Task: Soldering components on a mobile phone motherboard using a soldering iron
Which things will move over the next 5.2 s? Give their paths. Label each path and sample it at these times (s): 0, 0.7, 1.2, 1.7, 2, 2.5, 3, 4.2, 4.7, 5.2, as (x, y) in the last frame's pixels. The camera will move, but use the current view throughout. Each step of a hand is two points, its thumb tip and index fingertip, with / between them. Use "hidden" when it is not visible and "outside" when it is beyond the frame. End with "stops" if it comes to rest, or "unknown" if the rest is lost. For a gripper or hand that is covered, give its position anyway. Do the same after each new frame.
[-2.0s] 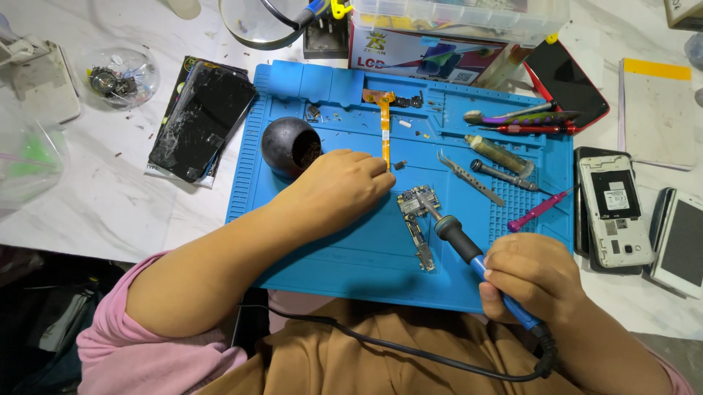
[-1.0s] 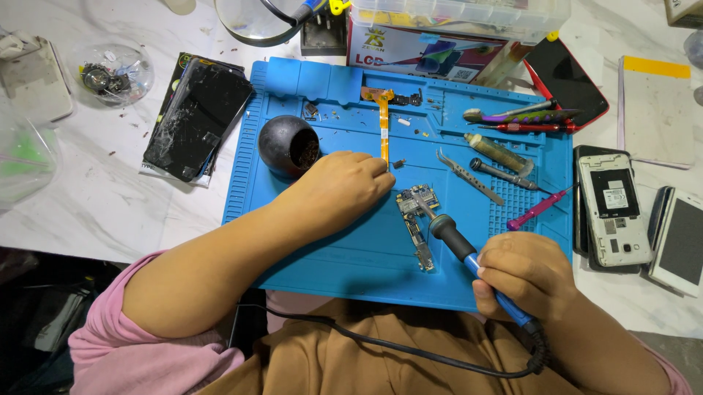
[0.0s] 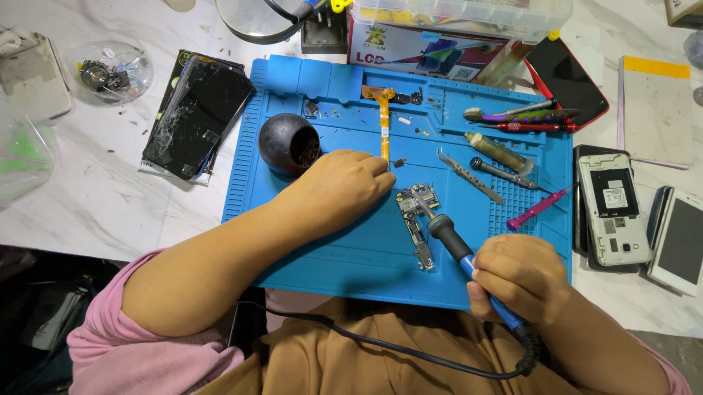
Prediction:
left hand: (377, 186)/(377, 188) (377, 185)/(378, 187) (379, 188)/(377, 190) (380, 187)/(378, 189) (380, 187)/(378, 191) (380, 188)/(376, 190) (381, 188)/(378, 191) (383, 189)/(379, 192) (379, 171)/(386, 166) (378, 166)/(377, 177)

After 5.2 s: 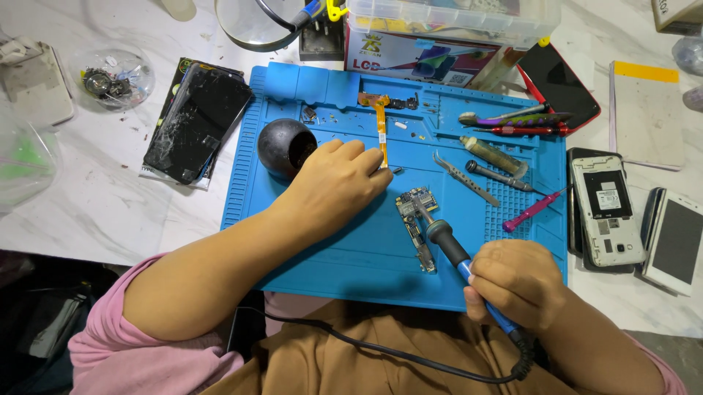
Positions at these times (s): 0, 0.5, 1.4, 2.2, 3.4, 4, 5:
blue-handled soldering iron: (461, 260) (468, 259) (478, 255) (509, 248) (518, 241) stops
L-shaped phone motherboard: (413, 221) (414, 219) (406, 199) (405, 210) (398, 195) stops
left hand: (374, 170)/(373, 180) (405, 229)/(386, 239) (388, 248)/(386, 215) (370, 212)/(379, 202) (357, 175)/(358, 182) stops
right hand: (470, 286)/(474, 282) (477, 286)/(479, 282) (487, 281)/(491, 276) (519, 280)/(527, 270) (559, 244)/(555, 240) (559, 239)/(555, 236) (554, 244)/(552, 239)

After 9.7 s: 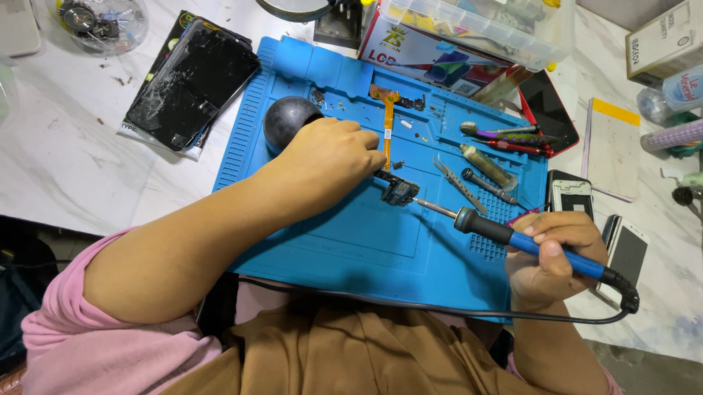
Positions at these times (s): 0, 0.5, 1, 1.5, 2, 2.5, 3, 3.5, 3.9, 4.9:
blue-handled soldering iron: (510, 236) (509, 236) (508, 236) (507, 235) (509, 236) (522, 227) (527, 214) (522, 215) (523, 221) (531, 228)
L-shaped phone motherboard: (395, 185) (395, 185) (396, 185) (395, 185) (396, 185) (400, 181) (407, 178) (404, 180) (400, 180) (418, 160)
left hand: (357, 167)/(361, 170) (357, 166)/(361, 170) (357, 166)/(361, 170) (355, 165)/(360, 171) (354, 167)/(361, 170) (370, 166)/(364, 170) (377, 166)/(380, 163) (376, 168)/(377, 165) (374, 167)/(375, 164) (388, 171)/(387, 170)
right hand: (546, 244)/(538, 239) (546, 244)/(539, 239) (546, 244)/(538, 239) (544, 243)/(537, 238) (547, 243)/(540, 239) (562, 229)/(550, 228) (562, 209)/(553, 218) (554, 210)/(546, 218) (554, 219)/(545, 226) (562, 242)/(554, 238)

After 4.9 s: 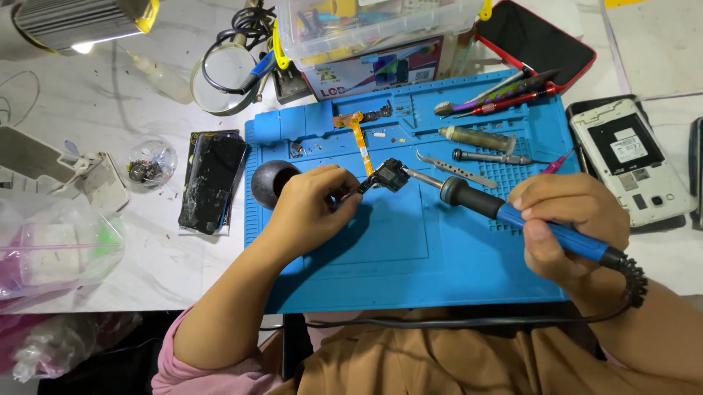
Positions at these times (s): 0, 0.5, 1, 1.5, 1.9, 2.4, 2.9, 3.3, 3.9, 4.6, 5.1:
blue-handled soldering iron: (498, 210) (464, 248) (464, 249) (460, 250) (460, 253) (462, 253) (462, 253) (454, 258) (459, 262) stops
L-shaped phone motherboard: (379, 178) (366, 163) (373, 170) stops
left hand: (355, 199)/(353, 199) (367, 198)/(354, 194) (372, 209)/(360, 201) (374, 214)/(361, 207) (373, 211)/(361, 207) (373, 210)/(360, 203) (376, 212)/(362, 207) (372, 213)/(362, 206) (371, 207)/(360, 202) stops
right hand: (534, 214)/(529, 211) (471, 291)/(481, 279) (466, 288)/(475, 278) (464, 288)/(469, 279) (463, 294)/(468, 282) (466, 292)/(471, 282) (466, 294)/(470, 284) (457, 299)/(466, 291) (463, 303)/(471, 296) stops

